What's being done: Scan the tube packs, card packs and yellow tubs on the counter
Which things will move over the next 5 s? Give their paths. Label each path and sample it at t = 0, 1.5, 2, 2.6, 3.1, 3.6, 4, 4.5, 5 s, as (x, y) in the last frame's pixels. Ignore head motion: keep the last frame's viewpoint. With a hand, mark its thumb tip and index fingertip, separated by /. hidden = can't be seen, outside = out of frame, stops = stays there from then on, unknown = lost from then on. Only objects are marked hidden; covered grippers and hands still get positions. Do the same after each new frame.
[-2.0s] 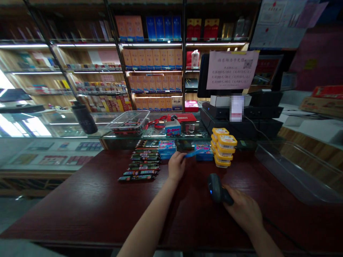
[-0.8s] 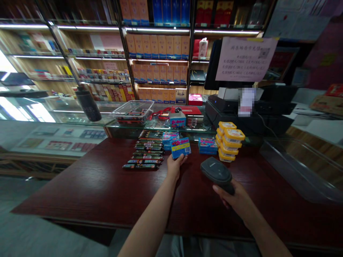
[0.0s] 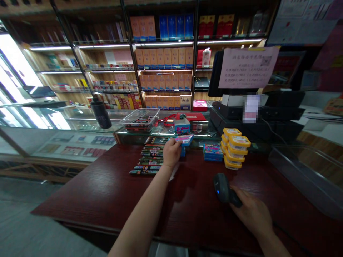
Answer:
handheld barcode scanner: (224, 190) (224, 189) (225, 189) (224, 183) (220, 181) (222, 187) stops
blue card pack: (184, 140) (175, 142) (175, 142) (175, 142) (175, 142) (175, 142) hidden hidden hidden
blue card pack: (212, 148) (211, 149) (203, 152) (185, 155) (185, 155) (189, 156) (178, 139) (175, 141) (175, 141)
left hand: (179, 146)/(183, 143) (207, 157)/(210, 156) (199, 158)/(199, 157) (189, 162)/(186, 158) (191, 162)/(187, 158) (192, 163)/(189, 160) (174, 143)/(177, 142) (175, 146)/(177, 145) (196, 159)/(201, 155)
right hand: (233, 199)/(230, 188) (234, 197)/(230, 187) (234, 198)/(230, 186) (223, 194)/(225, 184) (215, 192)/(217, 190) (232, 197)/(229, 185) stops

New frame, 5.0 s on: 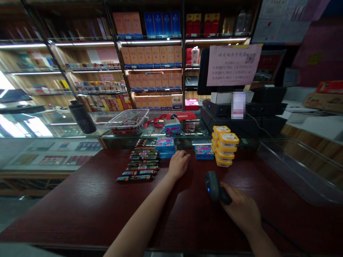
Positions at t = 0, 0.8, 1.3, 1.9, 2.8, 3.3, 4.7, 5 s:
blue card pack: (204, 149) (203, 151) (178, 159) (175, 159) (175, 156) (166, 142) stops
left hand: (188, 160)/(192, 156) (197, 156)/(198, 158) (183, 165)/(179, 161) (180, 167)/(177, 162) (176, 162)/(174, 161) (166, 145)/(168, 144) (198, 160)/(201, 158) (197, 158)/(198, 161)
right hand: (224, 195)/(221, 185) (223, 195)/(220, 185) (224, 197)/(221, 186) (207, 200)/(209, 196) (221, 196)/(218, 183) stops

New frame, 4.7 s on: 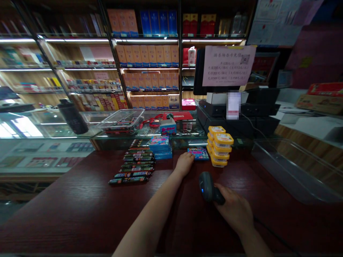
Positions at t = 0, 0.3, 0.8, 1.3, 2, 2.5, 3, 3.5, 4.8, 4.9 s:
blue card pack: (198, 153) (198, 153) (175, 151) (167, 160) (168, 161) (169, 160) (159, 135) (160, 141) stops
blue card pack: hidden hidden (199, 155) (199, 155) (199, 155) (199, 155) (199, 155) (199, 155) (191, 157) (191, 157)
left hand: (193, 161)/(196, 159) (192, 159)/(194, 162) (179, 162)/(175, 160) (176, 166)/(171, 161) (177, 168)/(172, 161) (176, 165)/(173, 163) (153, 141)/(157, 140) (158, 147)/(158, 143) (193, 163)/(190, 161) (197, 164)/(187, 157)
right hand: (216, 195)/(214, 186) (217, 195)/(214, 186) (218, 196)/(215, 187) (207, 200)/(208, 189) (202, 201)/(203, 194) (217, 194)/(214, 184) (217, 193)/(215, 185) stops

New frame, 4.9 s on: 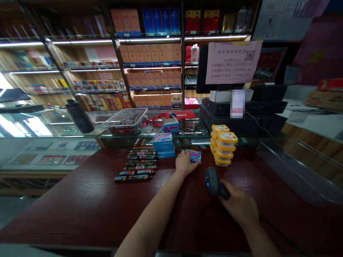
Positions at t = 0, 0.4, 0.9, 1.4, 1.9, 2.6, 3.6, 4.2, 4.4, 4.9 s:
blue card pack: (193, 156) (193, 157) (177, 158) (176, 159) (177, 159) (163, 133) stops
left hand: (200, 162)/(190, 156) (198, 163)/(189, 156) (170, 163)/(178, 157) (171, 165)/(181, 156) (169, 163)/(179, 159) (170, 138)/(159, 133) (161, 155)/(157, 144) (162, 151)/(158, 145) (161, 150)/(158, 146) (177, 159)/(182, 156)
right hand: (222, 191)/(220, 182) (222, 191)/(219, 183) (218, 194)/(216, 184) (207, 192)/(210, 191) (212, 192)/(213, 185) (216, 192)/(215, 181) stops

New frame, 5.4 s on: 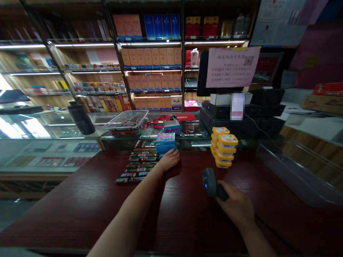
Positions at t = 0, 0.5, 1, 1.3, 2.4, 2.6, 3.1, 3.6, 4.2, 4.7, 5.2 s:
handheld barcode scanner: (212, 184) (211, 183) (227, 190) (227, 190) (222, 199) (222, 200) (222, 189) (224, 189) stops
small yellow tub: (228, 140) (228, 140) (228, 140) (229, 138) (189, 165) (189, 166) (182, 167) (173, 165) (166, 163) stops
left hand: (177, 160)/(182, 161) (188, 160)/(191, 160) (217, 147)/(218, 136) (220, 143)/(224, 140) (184, 170)/(186, 167) (184, 171)/(186, 167) (176, 172)/(180, 166) (181, 170)/(177, 166) (174, 166)/(168, 163) (214, 155)/(216, 150) (219, 152)/(225, 147)
right hand: (220, 194)/(217, 183) (218, 192)/(216, 183) (236, 199)/(233, 189) (237, 199)/(233, 189) (220, 214)/(220, 206) (220, 215)/(220, 207) (225, 200)/(226, 192) (233, 198)/(231, 187) stops

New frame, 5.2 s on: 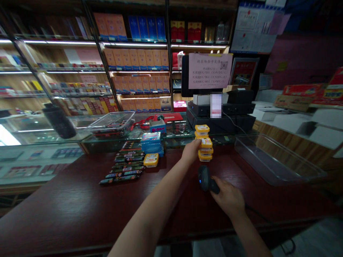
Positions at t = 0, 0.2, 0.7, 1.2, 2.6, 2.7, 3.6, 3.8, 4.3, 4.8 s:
small yellow tub: (205, 143) (191, 147) (172, 162) (174, 163) (149, 157) stops
left hand: (200, 148)/(204, 143) (185, 154)/(189, 148) (167, 165)/(165, 163) (168, 167)/(168, 161) (143, 164)/(145, 159) (144, 164)/(146, 159) (159, 165)/(142, 155) (157, 165)/(143, 155) (145, 168)/(146, 157) (176, 157)/(179, 151)
right hand: (213, 187)/(212, 178) (214, 187)/(212, 178) (211, 187)/(210, 180) (199, 190)/(200, 190) (209, 190)/(209, 180) (210, 191)/(209, 180) (209, 191)/(208, 182) (210, 191)/(209, 181) (210, 191)/(209, 181) (211, 187)/(210, 179)

